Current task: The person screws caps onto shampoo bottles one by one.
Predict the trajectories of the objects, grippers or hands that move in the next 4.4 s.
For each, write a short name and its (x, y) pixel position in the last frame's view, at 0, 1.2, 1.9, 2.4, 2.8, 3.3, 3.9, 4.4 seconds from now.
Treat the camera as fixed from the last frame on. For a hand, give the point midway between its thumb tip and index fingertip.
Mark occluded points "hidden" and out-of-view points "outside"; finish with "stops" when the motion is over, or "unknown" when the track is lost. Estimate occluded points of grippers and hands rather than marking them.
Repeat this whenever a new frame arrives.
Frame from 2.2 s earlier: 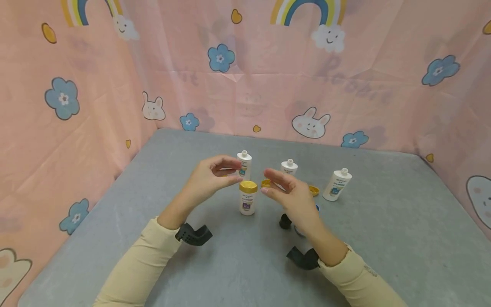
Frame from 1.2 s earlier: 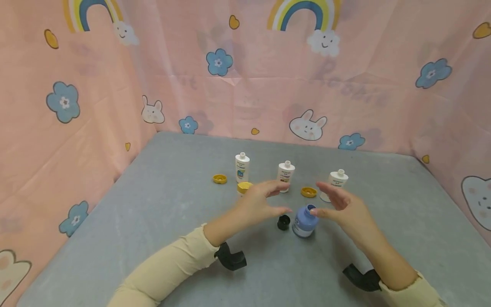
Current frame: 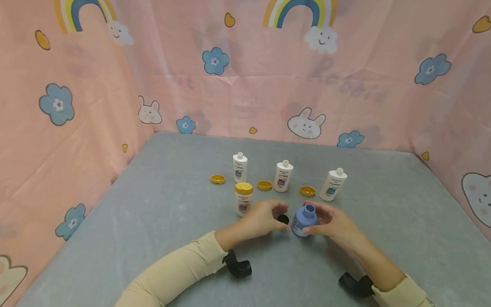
blue round bottle: (304, 221) (308, 207) (308, 208) (308, 211) (307, 213) (303, 216) stops
black bottle cap: (283, 221) (285, 212) (282, 192) (282, 193) (284, 193) (286, 198) stops
left hand: (296, 217) (295, 214) (292, 193) (292, 194) (293, 192) (294, 195) (296, 199) (297, 200)
right hand: (308, 214) (310, 206) (308, 202) (307, 207) (305, 209) (302, 210) stops

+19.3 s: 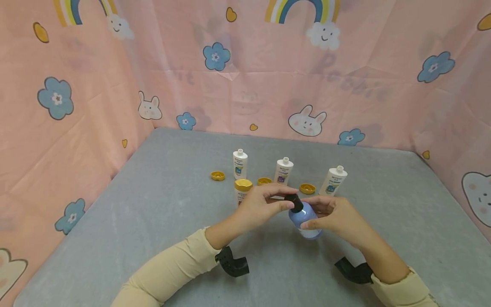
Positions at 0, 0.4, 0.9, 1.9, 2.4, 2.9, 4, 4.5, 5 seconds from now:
blue round bottle: (305, 219) (305, 218) (304, 218) (305, 224) (314, 215) (314, 211) (307, 215) (315, 215) (315, 215)
black bottle cap: (294, 202) (293, 200) (293, 201) (296, 205) (306, 198) (311, 195) (312, 199) (314, 203) (314, 203)
left hand: (303, 198) (302, 197) (301, 198) (303, 202) (315, 194) (321, 193) (322, 199) (307, 185) (259, 151)
right hand: (305, 211) (304, 210) (304, 210) (306, 215) (316, 206) (316, 204) (313, 206) (317, 191) (292, 160)

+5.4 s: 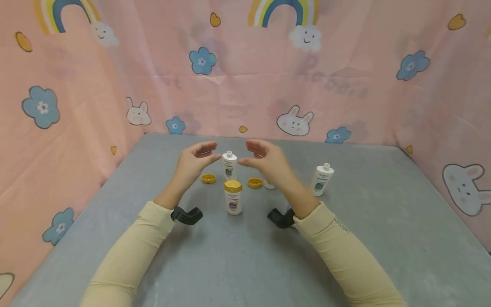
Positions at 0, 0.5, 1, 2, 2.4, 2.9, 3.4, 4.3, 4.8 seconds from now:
white shampoo bottle with teal label: (229, 166) (229, 166) (229, 166) (229, 166) (231, 167) (243, 150) (266, 165) (272, 194) (272, 200)
yellow oval cap: (209, 179) (209, 179) (209, 179) (208, 179) (208, 178) (211, 163) (228, 157) (246, 172) (248, 176)
left hand: (226, 150) (215, 158) (213, 167) (216, 175) (218, 176) (222, 164) (238, 158) (253, 170) (257, 174)
right hand: (248, 151) (240, 154) (240, 157) (235, 164) (237, 163) (249, 146) (270, 158) (275, 187) (272, 191)

